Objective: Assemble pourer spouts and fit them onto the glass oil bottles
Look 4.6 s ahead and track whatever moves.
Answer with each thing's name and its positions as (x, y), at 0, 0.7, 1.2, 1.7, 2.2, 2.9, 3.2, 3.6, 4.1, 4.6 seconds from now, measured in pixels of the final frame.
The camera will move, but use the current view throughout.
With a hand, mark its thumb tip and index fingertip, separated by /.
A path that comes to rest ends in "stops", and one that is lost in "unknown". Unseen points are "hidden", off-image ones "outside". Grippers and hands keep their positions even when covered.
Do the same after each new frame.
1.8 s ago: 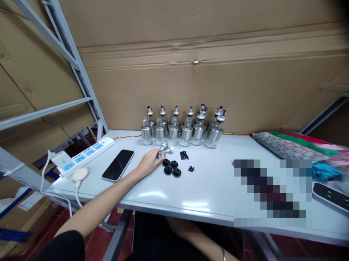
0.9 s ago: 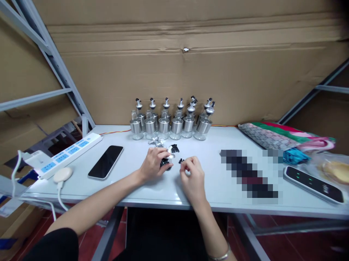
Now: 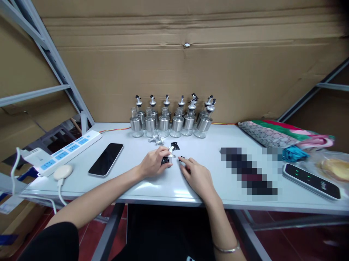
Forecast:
silver pourer spout: (171, 155) (174, 155) (180, 159) (178, 154) (182, 156) (187, 153) (182, 153) (179, 151) (176, 154) (176, 155)
black round stopper: hidden hidden hidden hidden (168, 163) (172, 154) (174, 157) (174, 156) (173, 160) (173, 160)
small black spout plug: hidden (183, 159) (185, 154) (182, 149) (188, 149) (195, 149) (191, 150) (187, 148) (186, 151) (183, 151)
left hand: (172, 165)/(172, 154) (174, 167)/(176, 157) (176, 169)/(180, 160) (175, 166)/(176, 157) (170, 166)/(171, 156) (169, 160)/(172, 159) (170, 162)/(173, 162) (170, 162)/(173, 161) (172, 166)/(176, 150) (169, 167)/(176, 153)
right hand: (183, 166)/(178, 158) (186, 163)/(183, 164) (188, 156)/(185, 152) (179, 158)/(182, 148) (179, 161)/(190, 149) (186, 157)/(188, 153) (183, 157)/(182, 152) (172, 164)/(177, 151) stops

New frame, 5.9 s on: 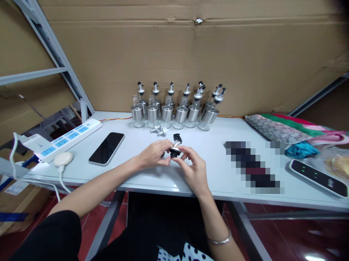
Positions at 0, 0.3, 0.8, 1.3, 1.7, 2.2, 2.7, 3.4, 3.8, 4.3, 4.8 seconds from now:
silver pourer spout: (176, 148) (177, 149) (177, 152) (179, 113) (166, 128) (169, 133) (172, 134) (171, 135) (172, 138) (171, 135) (178, 125)
black round stopper: (174, 153) (175, 154) (175, 157) (178, 120) (165, 133) (166, 137) (167, 138) (167, 139) (168, 142) (167, 139) (173, 128)
black spout lever: hidden hidden hidden hidden (180, 137) (184, 131) (177, 128) (177, 128) (175, 131) (174, 128) (183, 119)
left hand: (169, 157)/(174, 151) (169, 156)/(175, 152) (170, 159)/(174, 155) (175, 124)/(177, 115) (167, 135)/(169, 131) (168, 140)/(172, 122) (168, 141)/(176, 122) (168, 141)/(178, 125) (169, 144)/(176, 128) (168, 142)/(173, 125) (173, 133)/(173, 114)
right hand: (174, 157)/(175, 150) (174, 158)/(176, 152) (174, 161)/(179, 156) (180, 123)/(182, 121) (182, 129)/(181, 130) (182, 129)/(185, 130) (178, 126)/(177, 126) (176, 128)/(179, 128) (176, 128)/(177, 130) (178, 134)/(170, 132) (183, 125)/(177, 122)

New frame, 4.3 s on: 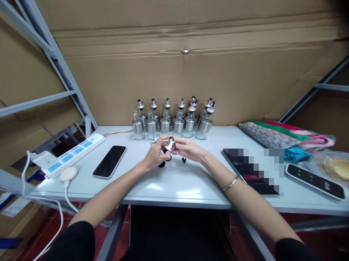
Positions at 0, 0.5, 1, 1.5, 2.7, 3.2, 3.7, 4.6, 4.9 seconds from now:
silver pourer spout: (170, 146) (175, 137) (189, 122) (211, 114) (188, 140) (189, 145) (189, 144) (189, 146) (199, 109)
black round stopper: (166, 150) (171, 140) (186, 126) (206, 119) (188, 147) (188, 151) (188, 150) (188, 152) (197, 115)
black spout lever: (172, 139) (179, 131) (193, 120) (219, 107) (194, 130) (196, 134) (195, 137) (190, 138) (207, 100)
steel-sleeved glass oil bottle: (178, 126) (178, 126) (178, 126) (183, 120) (186, 169) (186, 172) (185, 169) (183, 167) (186, 136)
left hand: (167, 153)/(171, 137) (172, 144)/(170, 127) (172, 117)/(172, 106) (186, 109)/(185, 106) unknown
right hand: (176, 145)/(168, 143) (180, 137)/(174, 134) (191, 122)/(188, 122) (215, 110)/(212, 109) (192, 140)/(191, 124) (192, 142)/(187, 128) (193, 146)/(188, 131) (186, 155)/(184, 132) (194, 118)/(203, 89)

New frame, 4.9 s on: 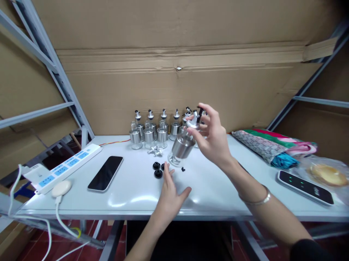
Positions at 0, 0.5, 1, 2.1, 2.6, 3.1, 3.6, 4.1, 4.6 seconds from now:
silver pourer spout: (193, 122) (178, 120) stops
black round stopper: (191, 128) (177, 125) stops
black spout lever: (200, 114) (179, 116) (178, 113) (181, 117) stops
steel-sleeved glass oil bottle: (182, 146) (175, 137) (176, 137) stops
silver pourer spout: hidden hidden hidden hidden hidden (166, 151) (169, 150) (176, 155) (173, 153)
left hand: (188, 188)/(167, 163) (194, 200)/(191, 181) (194, 200)/(193, 183) (155, 154)/(164, 152) (157, 154)/(161, 156) (167, 152)/(162, 153) (169, 155)/(165, 156) (175, 165)/(179, 156) (172, 163)/(175, 156)
right hand: (188, 130)/(195, 105) (176, 124)/(175, 112) (178, 124)/(176, 111) (179, 147)/(173, 143) (179, 148)/(172, 145) (170, 156)/(170, 151) (173, 153)/(173, 148) (179, 153)/(177, 148) (182, 168)/(182, 167)

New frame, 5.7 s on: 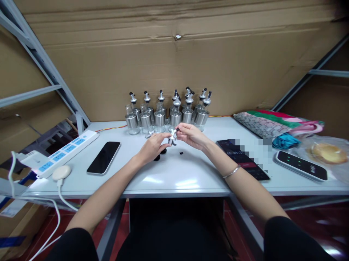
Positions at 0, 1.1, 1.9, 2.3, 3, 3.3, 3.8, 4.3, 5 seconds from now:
silver pourer spout: (172, 136) (175, 126) (169, 132) (169, 129) (169, 130) (168, 133) (165, 138) (162, 107) (155, 128)
black round stopper: (163, 151) (164, 132) (164, 133) (163, 130) (164, 131) (164, 133) (164, 134) (162, 113) (155, 132)
small black spout plug: (176, 130) (183, 122) (176, 131) hidden hidden hidden hidden hidden hidden
left hand: (171, 145)/(173, 136) (164, 133)/(162, 133) (163, 131)/(160, 136) (158, 127)/(161, 131) (162, 133)/(163, 128) (165, 137)/(163, 131) (164, 138)/(162, 133) (157, 126)/(152, 117) (158, 121)/(155, 121)
right hand: (178, 126)/(177, 130) (181, 120)/(177, 121) (169, 133)/(172, 130) (170, 129)/(172, 127) (169, 130)/(169, 126) (166, 137)/(166, 131) (165, 138)/(167, 133) (160, 111)/(165, 107) (171, 134)/(173, 136)

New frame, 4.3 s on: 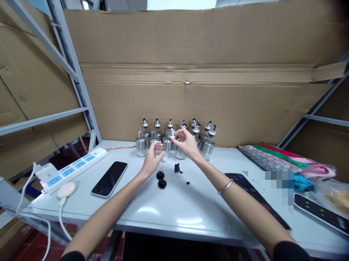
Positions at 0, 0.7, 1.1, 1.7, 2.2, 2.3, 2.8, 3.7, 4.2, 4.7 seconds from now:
silver pourer spout: (172, 135) (165, 153) (170, 158) (174, 161) (172, 160) (171, 158) (170, 156) (179, 159) (184, 159) (178, 161)
black round stopper: (172, 140) (164, 157) (168, 162) (170, 166) (169, 165) (168, 163) (168, 162) (181, 163) (187, 160) (182, 162)
black spout lever: hidden (179, 167) (179, 166) (178, 157) (175, 155) (174, 153) (172, 151) (175, 154) (178, 156) (177, 157)
left hand: (166, 152)/(162, 143) (169, 147)/(165, 146) (174, 154)/(173, 152) (177, 158)/(176, 153) (175, 155)/(175, 153) (173, 154)/(174, 151) (172, 152)/(170, 149) (175, 154)/(172, 155) (177, 154)/(175, 158) (176, 155)/(175, 157)
right hand: (171, 139)/(175, 135) (178, 160)/(180, 162) (180, 162)/(179, 163) (176, 154)/(177, 155) (175, 155)/(175, 153) (173, 158)/(173, 152) (174, 156)/(171, 153) (177, 165)/(177, 152) (176, 161)/(183, 154) (175, 165)/(177, 159)

